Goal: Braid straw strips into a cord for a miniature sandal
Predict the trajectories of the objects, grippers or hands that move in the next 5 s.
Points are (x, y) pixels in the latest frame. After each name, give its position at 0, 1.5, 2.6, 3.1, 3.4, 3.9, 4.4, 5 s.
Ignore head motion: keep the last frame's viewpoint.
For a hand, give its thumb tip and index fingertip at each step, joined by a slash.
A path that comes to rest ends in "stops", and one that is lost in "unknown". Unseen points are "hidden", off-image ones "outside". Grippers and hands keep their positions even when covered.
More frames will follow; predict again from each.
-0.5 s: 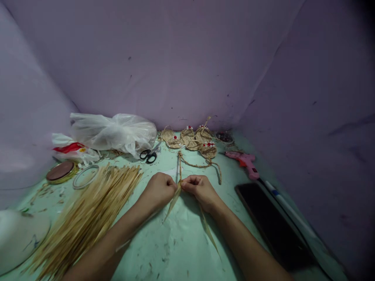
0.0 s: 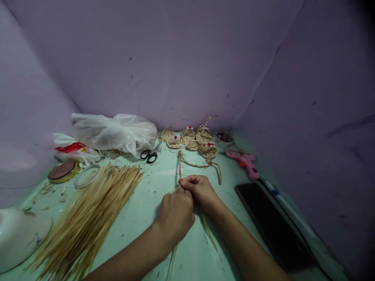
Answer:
left hand: (184, 198)/(186, 196) (179, 190)/(180, 195) (173, 189)/(171, 197) (183, 206)/(185, 199) (174, 187)/(176, 187) (176, 192)/(176, 197) (179, 194)/(177, 199) (179, 193)/(178, 195)
right hand: (180, 183)/(182, 184) (182, 208)/(178, 203) (179, 190)/(180, 194) (177, 190)/(177, 190) (180, 191)/(180, 193) (186, 193)/(182, 194) (185, 197)/(184, 199) (182, 185)/(182, 190)

